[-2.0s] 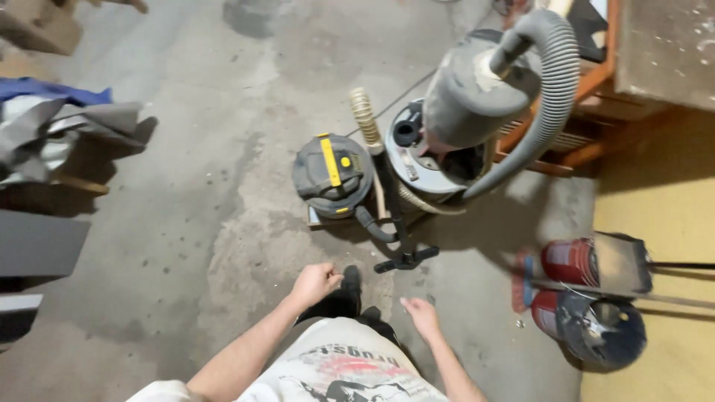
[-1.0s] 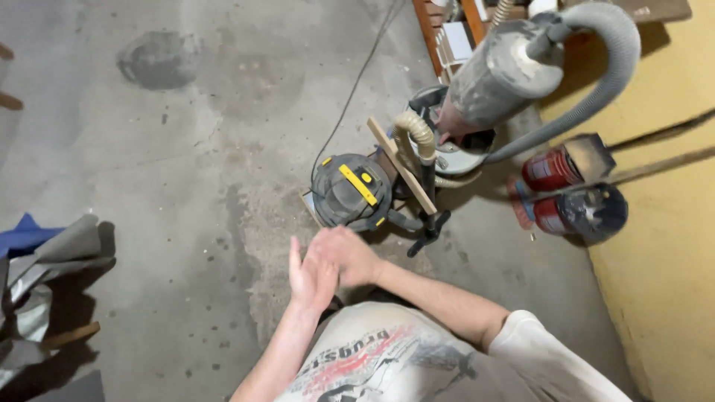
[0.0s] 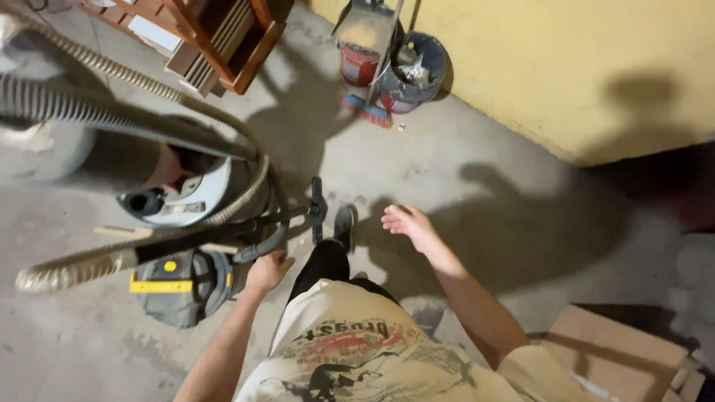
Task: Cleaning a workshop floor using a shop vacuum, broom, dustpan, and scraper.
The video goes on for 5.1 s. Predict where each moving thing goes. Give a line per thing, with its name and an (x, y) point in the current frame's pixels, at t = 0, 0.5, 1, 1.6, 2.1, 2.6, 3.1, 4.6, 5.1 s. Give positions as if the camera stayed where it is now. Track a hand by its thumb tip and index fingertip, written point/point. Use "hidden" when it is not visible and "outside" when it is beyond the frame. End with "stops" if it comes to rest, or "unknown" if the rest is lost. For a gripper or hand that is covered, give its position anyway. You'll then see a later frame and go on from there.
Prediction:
broom with blue head and wooden handle: (388, 47) (388, 47) (415, 1) (354, 61) (325, 80) (325, 91) (329, 99) (318, 110) (321, 111)
long-handled metal dustpan: (366, 25) (366, 25) (366, 25) (366, 25) (370, 11) (372, 6) outside (434, 130) (433, 137)
left hand: (294, 260)/(284, 255) (328, 126)/(323, 126) (334, 64)/(327, 70) outside outside outside outside/(322, 23) (352, 91)/(347, 95) (353, 86)/(350, 92)
right hand: (391, 205)/(386, 209) (405, 54)/(408, 62) outside outside outside (356, 44)/(359, 46) (353, 34)/(358, 39) (493, 110)/(507, 118) (480, 102)/(491, 113)

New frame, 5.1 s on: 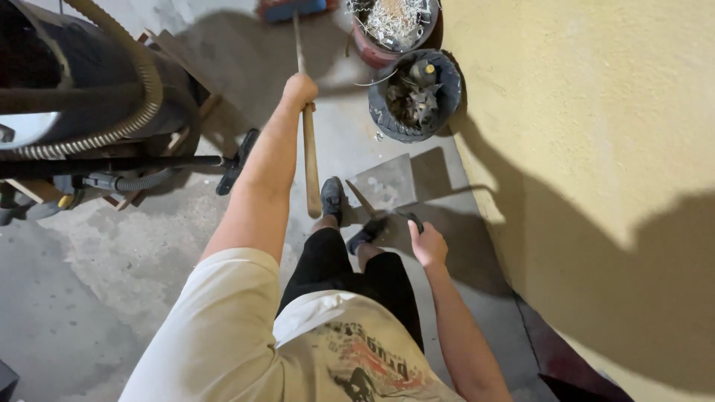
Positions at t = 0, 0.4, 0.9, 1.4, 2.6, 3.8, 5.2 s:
broom with blue head and wooden handle: (302, 69) (318, 97) (373, 183) (355, 195) (409, 250) (440, 239) (313, 321)
long-handled metal dustpan: (383, 188) (397, 178) (428, 190) (422, 196) (412, 191) (443, 186) (434, 102)
left hand: (313, 93)/(309, 95) (333, 116)/(328, 120) (379, 206)/(375, 208) (364, 218)/(357, 209) (417, 270)/(409, 262) (444, 266)/(429, 258) (323, 354)/(318, 339)
right hand: (412, 221)/(420, 235) (412, 201)/(421, 209) (436, 214)/(446, 216) (434, 208)/(443, 212) (417, 194)/(424, 197) (444, 210)/(450, 214) (450, 184)/(459, 184)

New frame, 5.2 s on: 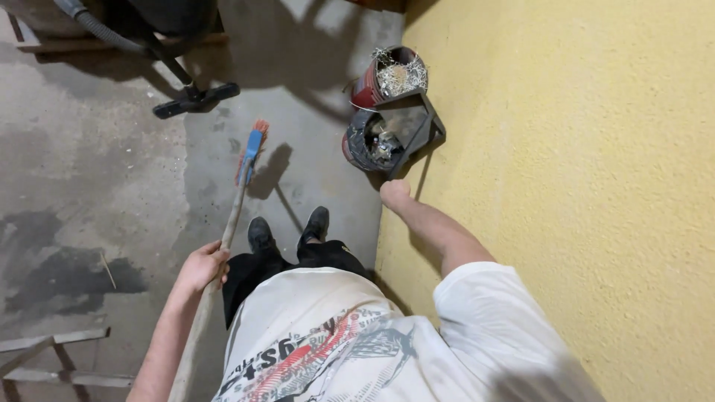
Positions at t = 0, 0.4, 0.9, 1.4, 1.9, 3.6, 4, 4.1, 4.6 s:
broom with blue head and wooden handle: (234, 219) (236, 216) (251, 198) (235, 152) (197, 152) (214, 146) (200, 142) (200, 146) (216, 142)
long-handled metal dustpan: (408, 125) (416, 124) (418, 114) (321, 129) (222, 98) (249, 121) (240, 115) (241, 115) (247, 112)
red bucket with black liner: (374, 142) (374, 142) (374, 142) (374, 142) (374, 142) (354, 245) (364, 263) (365, 271) (365, 271)
left hand: (227, 251)/(221, 244) (233, 248)/(226, 242) (246, 217)/(252, 215) (247, 144)/(238, 152) (201, 152)/(194, 125) (173, 105)/(172, 100) (157, 93)/(153, 94) (156, 98)/(151, 100) (173, 108)/(172, 107)
right hand: (386, 193)/(391, 198) (399, 189)/(402, 194) (411, 161)/(421, 164) (336, 149)/(344, 146) (204, 129)/(202, 129) (335, 268)/(335, 267) (340, 277)/(336, 268) (346, 269)/(330, 258) (373, 149)/(367, 153)

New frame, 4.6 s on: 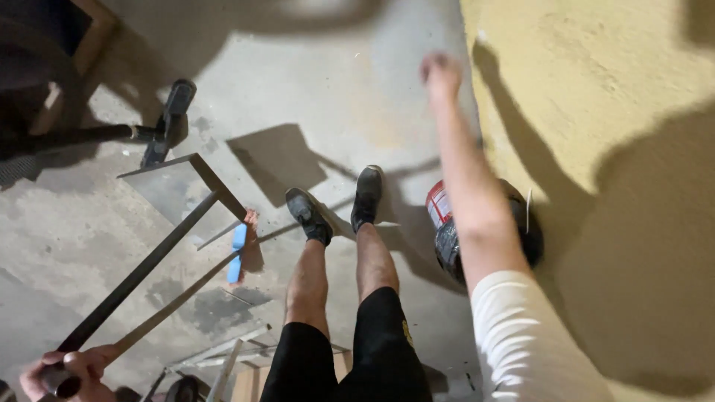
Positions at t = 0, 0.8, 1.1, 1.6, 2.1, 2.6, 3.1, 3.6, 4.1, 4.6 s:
broom with blue head and wooden handle: (173, 304) (171, 301) (174, 300) (171, 310) (147, 368) (176, 368) (89, 113) outside outside (502, 13)
long-handled metal dustpan: (187, 199) (180, 198) (183, 197) (180, 211) (169, 314) (209, 364) (375, 185) (477, 15) (492, 4) (484, 30)
red bucket of pale shavings: hidden (465, 13) (475, 119) (464, 156) stops
left hand: (67, 353)/(63, 357) (70, 357)/(78, 352) (53, 345)/(73, 342) (63, 346)/(70, 351) (158, 364)/(143, 348) (227, 366)/(215, 339) (138, 101)/(128, 96) outside outside (489, 65)/(493, 56)
right hand: (434, 57)/(425, 72) (489, 85)/(482, 94) (486, 181)/(479, 188) (450, 227)/(439, 228) (321, 341)/(324, 328) outside (388, 231)/(398, 233) (470, 26)/(460, 62) outside/(458, 31) (456, 45)/(455, 61)

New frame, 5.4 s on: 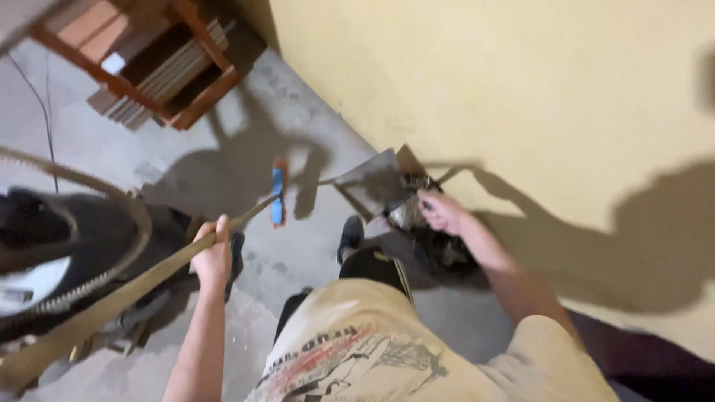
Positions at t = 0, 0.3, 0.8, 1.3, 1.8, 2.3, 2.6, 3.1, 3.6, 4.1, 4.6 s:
broom with blue head and wooden handle: (240, 220) (223, 291) (229, 337) (227, 338) (213, 346) (216, 357) (238, 354) (311, 329) (339, 316) (390, 316) (558, 353)
long-handled metal dustpan: (371, 184) (402, 201) (428, 200) (435, 192) (365, 235) (405, 259) (462, 271) (464, 247) (464, 240) stops
left hand: (224, 222)/(227, 230) (211, 282)/(216, 294) (219, 332)/(225, 346) (221, 331)/(227, 342) (205, 344)/(211, 355) (211, 352)/(215, 364) (234, 346)/(236, 359) (307, 335)/(304, 343) (343, 319)/(338, 319) (403, 329)/(407, 311) (370, 319)/(363, 304)
right hand: (418, 195)/(419, 211) (414, 238)/(431, 249) (402, 269)/(417, 265) (417, 277)/(429, 273) (393, 279)/(416, 271) (447, 303)/(479, 304) (504, 300)/(531, 293) (529, 272)/(547, 262) (518, 253)/(532, 241) (438, 337)/(442, 289) (661, 357)/(629, 368)

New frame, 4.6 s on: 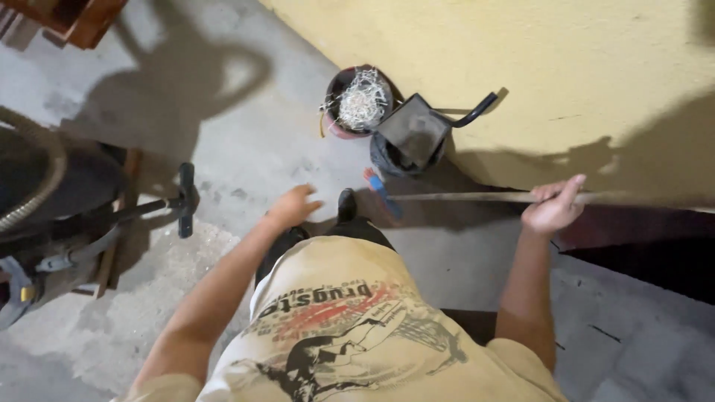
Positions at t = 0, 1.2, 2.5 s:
left hand: (320, 204)/(313, 193) (80, 306)/(75, 308) outside
right hand: (580, 178)/(553, 196) (434, 177)/(427, 192) (2, 282)/(7, 283)

